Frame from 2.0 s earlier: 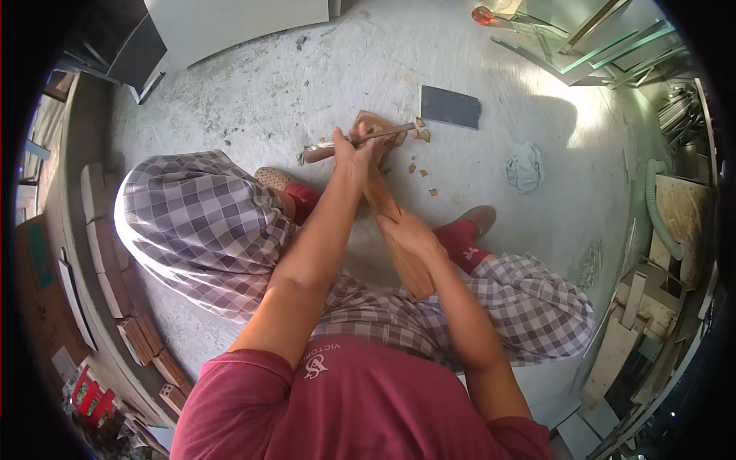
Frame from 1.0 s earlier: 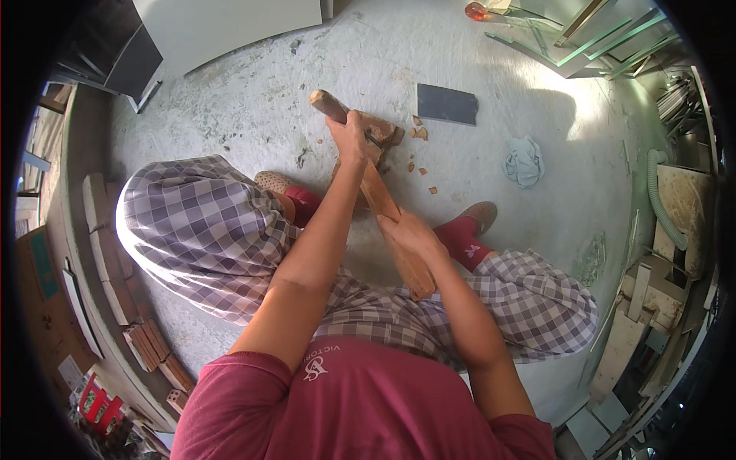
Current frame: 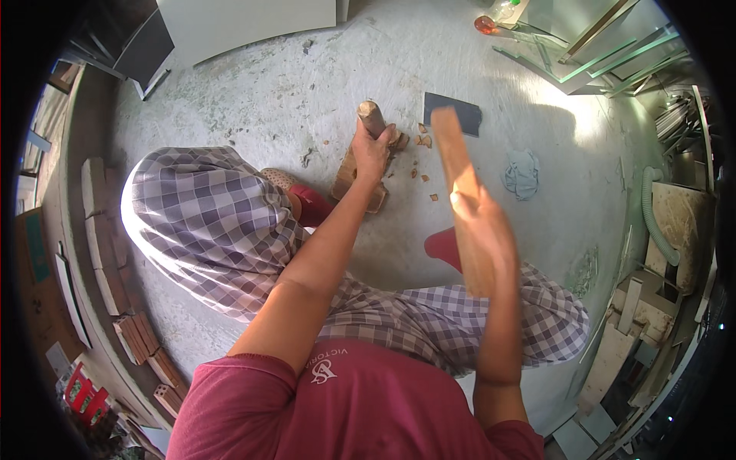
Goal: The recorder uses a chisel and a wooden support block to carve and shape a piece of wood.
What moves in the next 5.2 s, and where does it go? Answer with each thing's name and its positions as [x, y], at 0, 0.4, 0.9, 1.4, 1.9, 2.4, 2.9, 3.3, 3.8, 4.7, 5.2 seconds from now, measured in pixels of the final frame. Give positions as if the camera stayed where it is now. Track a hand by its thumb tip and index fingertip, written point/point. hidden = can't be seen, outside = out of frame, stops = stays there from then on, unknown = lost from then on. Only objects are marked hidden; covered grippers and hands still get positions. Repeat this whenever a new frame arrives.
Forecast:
wooden-handled chisel: [376, 127] [380, 131] [385, 137] [389, 140] [345, 143] [339, 131] [360, 125] [370, 128] [366, 125] stops
long wooden batten: [465, 198] [412, 163] [418, 154] [419, 159] [452, 179] [406, 226] [405, 227] [407, 219] [402, 216] stops
left hand: [390, 127]/[380, 120] [393, 137]/[383, 131] [400, 139]/[390, 130] [406, 143]/[395, 134] [349, 133]/[337, 137] [344, 119]/[331, 122] [372, 124]/[359, 119] [383, 130]/[375, 125] [378, 129]/[374, 124] [378, 128]/[374, 122] [374, 121]/[366, 118]
right hand: [455, 196]/[473, 179] [402, 181]/[426, 134] [409, 170]/[429, 130] [411, 177]/[431, 138] [445, 177]/[467, 160] [395, 236]/[409, 209] [396, 238]/[411, 211] [397, 224]/[415, 198] [393, 226]/[411, 200] stops

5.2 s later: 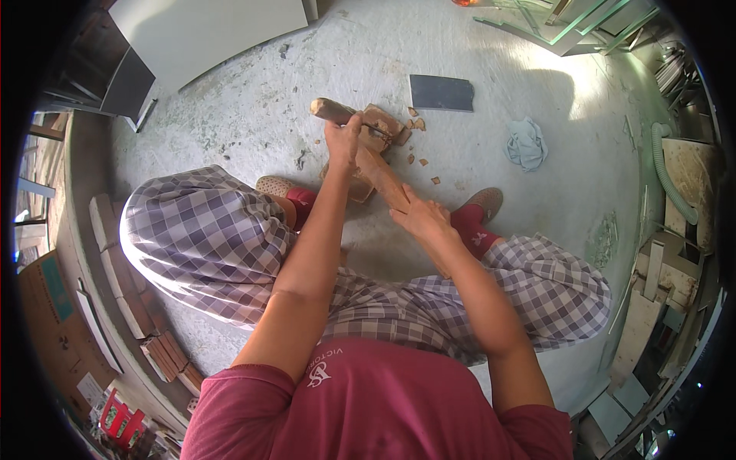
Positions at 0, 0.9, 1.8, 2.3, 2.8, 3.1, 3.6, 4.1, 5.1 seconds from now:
wooden-handled chisel: [348, 117] [351, 114] [339, 130] [361, 119] [336, 136] [336, 150] [337, 123] [350, 122] [349, 127]
left hand: [360, 113]/[353, 111] [343, 88]/[337, 98] [326, 115]/[320, 121] [372, 112]/[362, 110] [334, 124]/[327, 126] [316, 137]/[311, 142] [329, 110]/[317, 115] [346, 108]/[336, 112] [344, 111]/[334, 116]

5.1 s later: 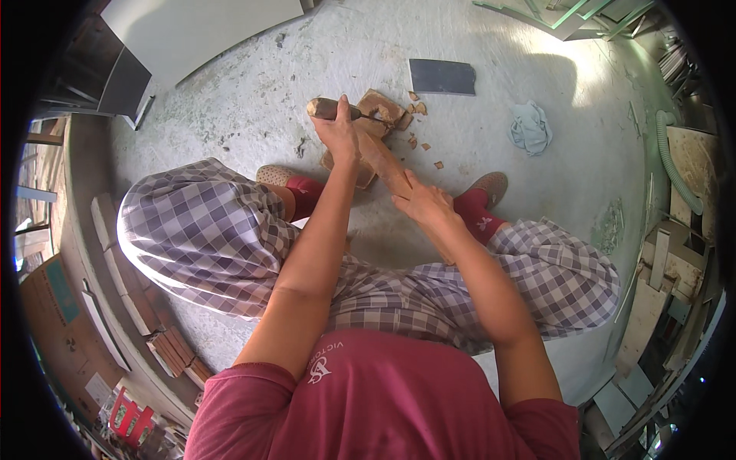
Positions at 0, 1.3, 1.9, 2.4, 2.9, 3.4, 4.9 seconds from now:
wooden-handled chisel: [348, 113] [346, 105] [338, 94] [334, 94] [332, 101] [297, 91] [310, 94]
long wooden batten: [401, 191] [401, 190] [372, 173] [366, 171] [366, 171] [359, 162] [410, 158]
left hand: [343, 97]/[332, 102] [345, 89]/[334, 95] [336, 80]/[324, 86] [339, 79]/[327, 84] [337, 87]/[326, 93] [294, 75]/[284, 83] [321, 79]/[310, 84]
right hand: [395, 201]/[411, 171] [395, 201]/[411, 170] [367, 189]/[379, 151] [388, 133]/[399, 143] [395, 133]/[396, 138] [354, 167]/[367, 141] [399, 160]/[420, 157]

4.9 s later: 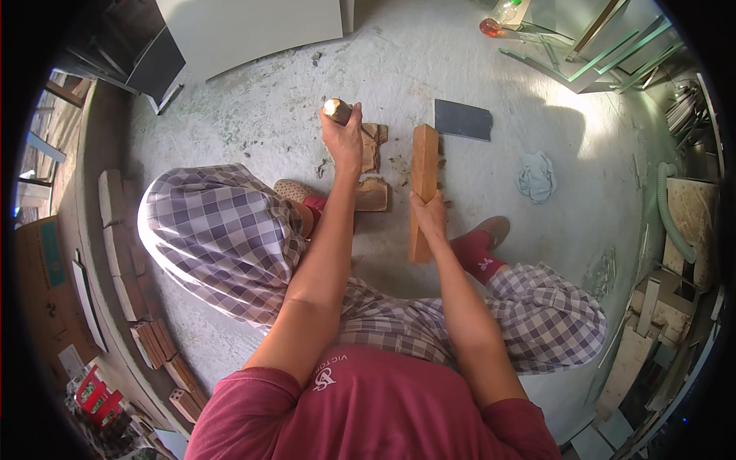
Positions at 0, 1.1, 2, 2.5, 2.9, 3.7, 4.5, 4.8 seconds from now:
wooden-handled chisel: [343, 117] [413, 107] [411, 105] [410, 105] [411, 109] [426, 128] [417, 136] [410, 129]
long wooden batten: [423, 193] [517, 78] [500, 85] [498, 83] [470, 122] [475, 191] [475, 195] [478, 185]
left hand: [356, 105]/[344, 108] [432, 96]/[422, 88] [429, 97]/[418, 88] [426, 96]/[417, 89] [427, 105]/[418, 96] [446, 135]/[443, 116] [436, 137]/[432, 123] [428, 131]/[420, 116]
right hand: [413, 194]/[433, 194] [511, 77]/[531, 74] [493, 69]/[501, 69] [488, 71]/[514, 67] [465, 119]/[476, 97] [474, 190]/[484, 167] [472, 191]/[483, 172] [475, 185]/[491, 160]

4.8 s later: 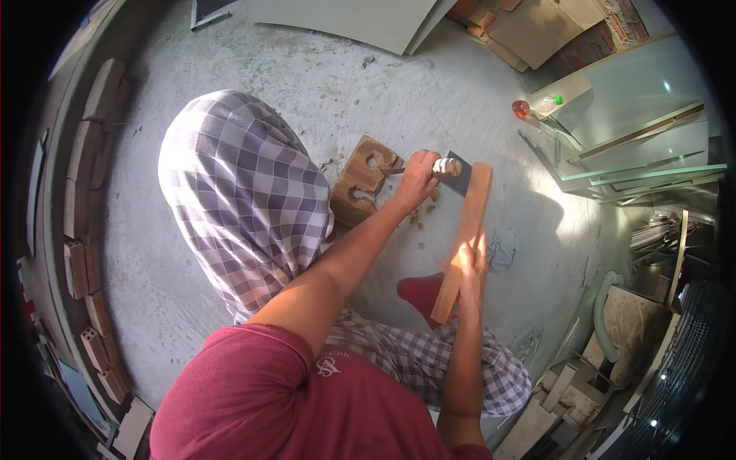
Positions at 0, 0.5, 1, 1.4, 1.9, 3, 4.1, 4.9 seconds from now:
wooden-handled chisel: [423, 169] [419, 169] [419, 169] [419, 169] [416, 184] [427, 206] [417, 198] [420, 182]
long wooden batten: [465, 242] [458, 212] [453, 213] [455, 206] [450, 229] [482, 250] [479, 254] [468, 256]
right hand: [465, 242]/[482, 225] [446, 224]/[480, 201] [439, 222]/[479, 202] [446, 222]/[495, 205] [445, 230]/[468, 216] [492, 245]/[500, 241] [487, 248]/[492, 247] [480, 248]/[483, 249]

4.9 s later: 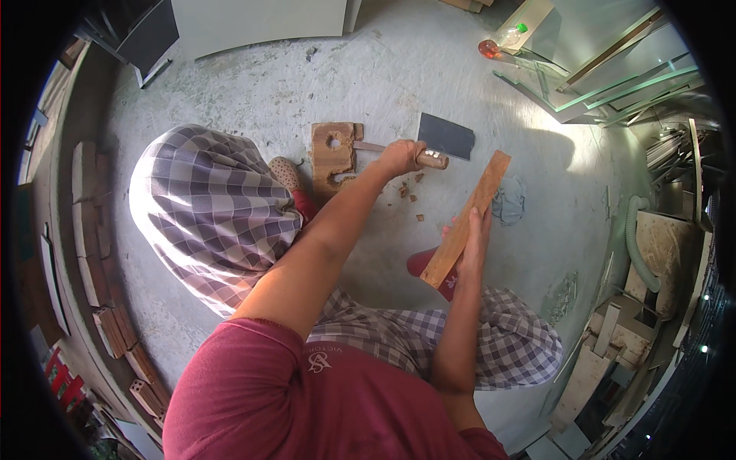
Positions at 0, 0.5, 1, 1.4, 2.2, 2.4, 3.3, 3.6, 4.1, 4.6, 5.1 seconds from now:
wooden-handled chisel: [403, 154] [405, 143] [389, 140] [388, 136] [321, 116] [293, 111] [318, 130] [336, 115] [316, 119] [339, 124] [352, 121]
long wooden batten: [468, 219] [478, 213] [481, 201] [456, 192] [439, 206] [433, 202] [434, 208] [436, 209] [432, 206] [430, 210] [428, 211]
carved wood piece with two holes: [336, 164] [322, 158] [322, 158] [322, 158] [327, 168] [325, 166] [353, 181] [366, 190] [371, 190] [380, 193] [380, 203]
left hand: [419, 167]/[419, 153] [422, 153]/[422, 142] [417, 151]/[408, 140] [406, 142]/[405, 134] [331, 101]/[324, 103] [299, 97]/[293, 101] [318, 113]/[310, 117] [342, 95]/[332, 98] [318, 94]/[307, 99] [353, 107]/[339, 108] [370, 109]/[357, 107]
right hand: [476, 207]/[484, 206] [484, 207]/[495, 203] [487, 198]/[500, 193] [457, 192]/[473, 181] [437, 200]/[454, 189] [431, 198]/[449, 187] [432, 204]/[450, 192] [435, 204]/[453, 192] [431, 200]/[447, 190] [428, 203]/[445, 195] [427, 205]/[444, 194]

